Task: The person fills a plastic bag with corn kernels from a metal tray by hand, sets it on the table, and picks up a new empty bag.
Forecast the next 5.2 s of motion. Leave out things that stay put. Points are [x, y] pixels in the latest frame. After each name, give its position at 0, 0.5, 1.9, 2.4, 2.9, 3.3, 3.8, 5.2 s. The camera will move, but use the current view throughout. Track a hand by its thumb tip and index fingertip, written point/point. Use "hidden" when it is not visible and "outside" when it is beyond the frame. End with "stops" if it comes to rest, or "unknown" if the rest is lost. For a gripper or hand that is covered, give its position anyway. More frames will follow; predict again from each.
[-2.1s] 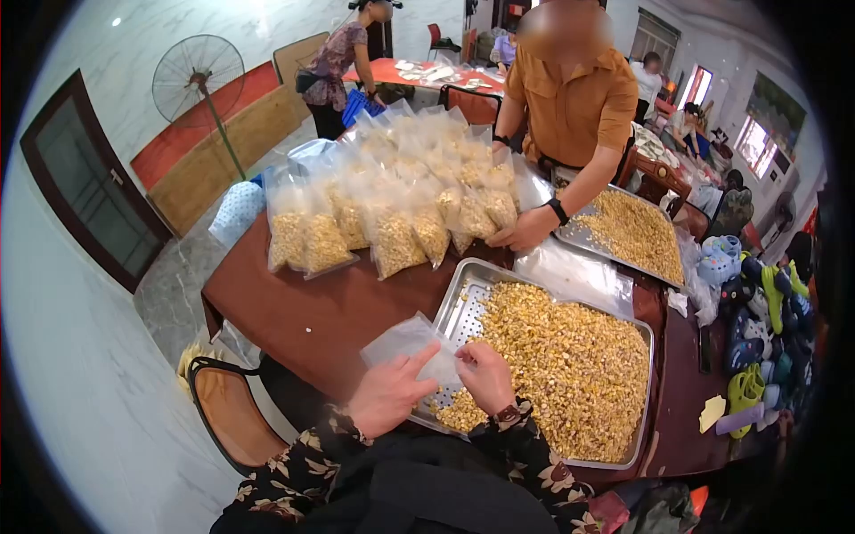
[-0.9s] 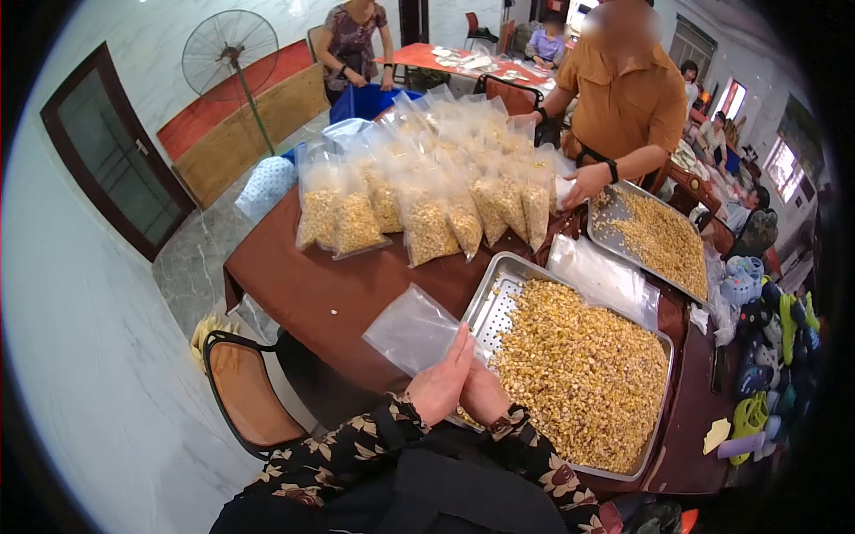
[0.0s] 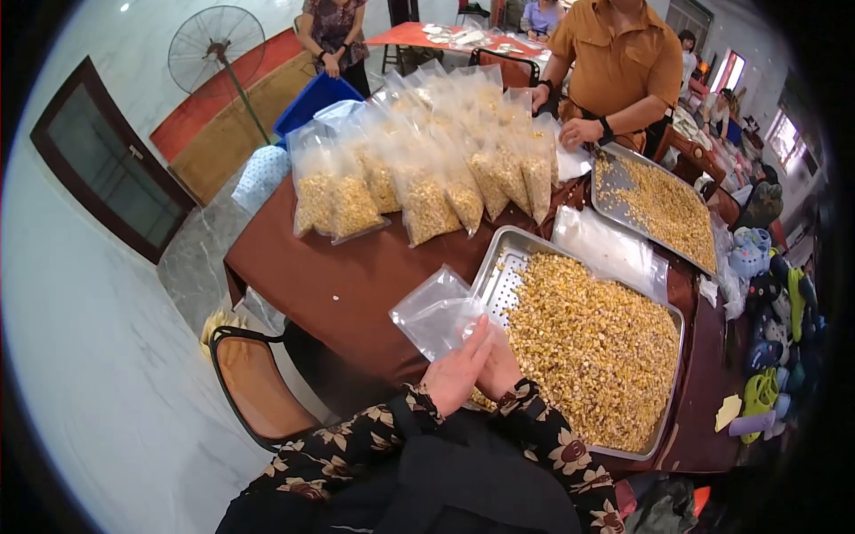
clear plastic bag: [440, 315] [476, 329] [507, 348] [534, 355] [539, 340] stops
left hand: [467, 369]/[490, 336] [482, 368]/[503, 322] [567, 373]/[574, 333] [560, 375]/[569, 334] [555, 378]/[562, 329] [554, 376]/[560, 329] stops
right hand: [467, 351]/[464, 329] [561, 372]/[566, 354] [577, 352]/[573, 350] [590, 374]/[597, 354] [585, 405]/[624, 372] [612, 371]/[614, 367] [591, 357]/[591, 350] [594, 358]/[600, 344]

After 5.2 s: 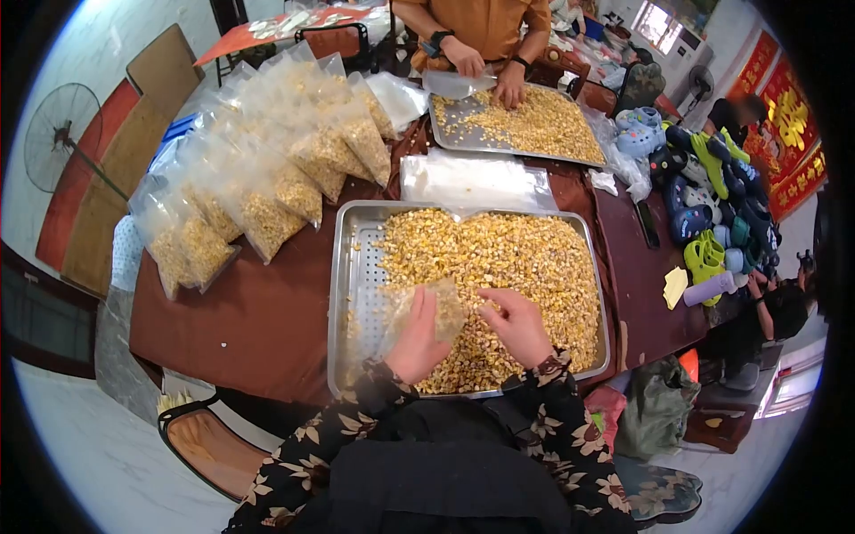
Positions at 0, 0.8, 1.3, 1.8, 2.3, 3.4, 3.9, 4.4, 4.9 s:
right hand: [481, 312]/[482, 293] [505, 320]/[507, 309] [465, 305]/[463, 293] [483, 340]/[495, 296] [476, 313]/[479, 303] [488, 317]/[483, 306] [452, 315]/[450, 299] [503, 352]/[515, 303] [494, 318]/[495, 307]

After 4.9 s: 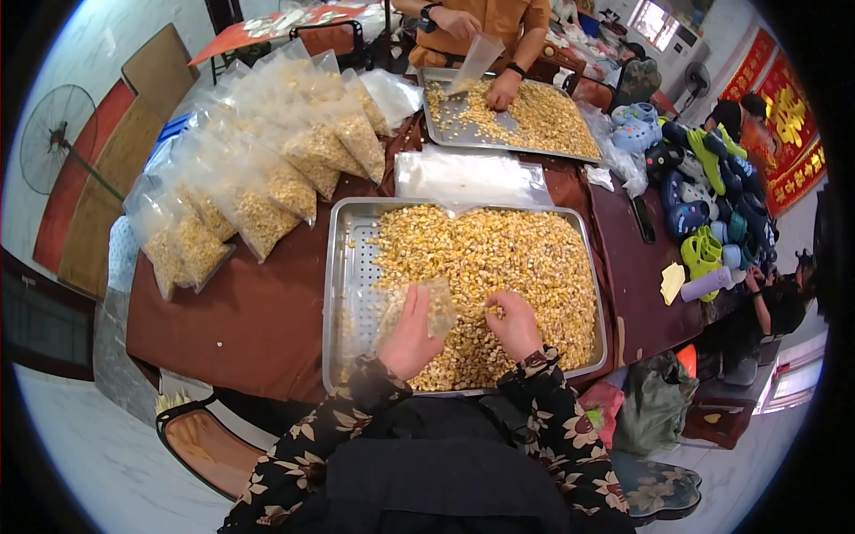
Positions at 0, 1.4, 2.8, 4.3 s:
right hand: [490, 315]/[490, 304] [478, 288]/[480, 283] [517, 344]/[531, 309] [446, 275]/[438, 268]

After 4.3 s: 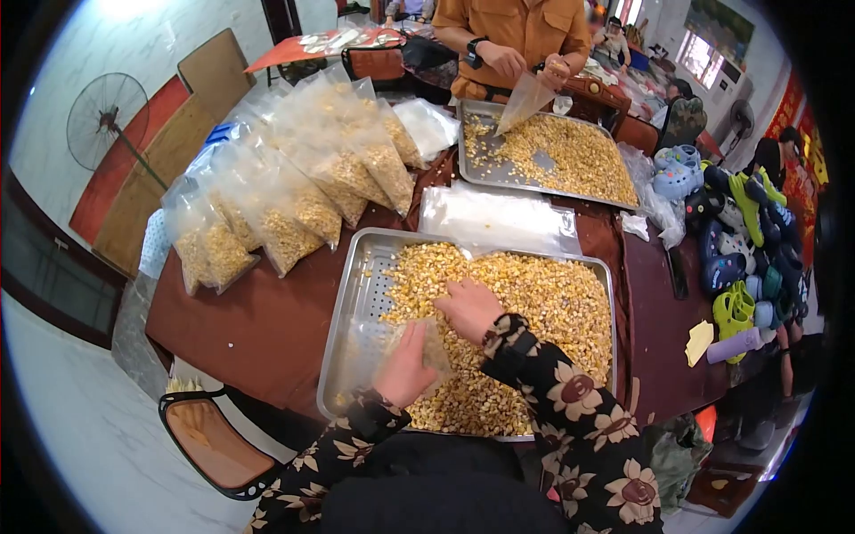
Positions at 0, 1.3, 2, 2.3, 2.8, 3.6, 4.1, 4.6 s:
left hand: [430, 369]/[419, 322] [437, 366]/[428, 319] [433, 365]/[438, 324] [428, 357]/[426, 315] [440, 368]/[427, 322] stops
right hand: [451, 318]/[444, 309] [477, 355]/[478, 318] [439, 342]/[433, 332] [470, 322]/[467, 308] [489, 349]/[490, 333] [466, 330]/[466, 308] [493, 345]/[491, 331] [444, 347]/[441, 335]

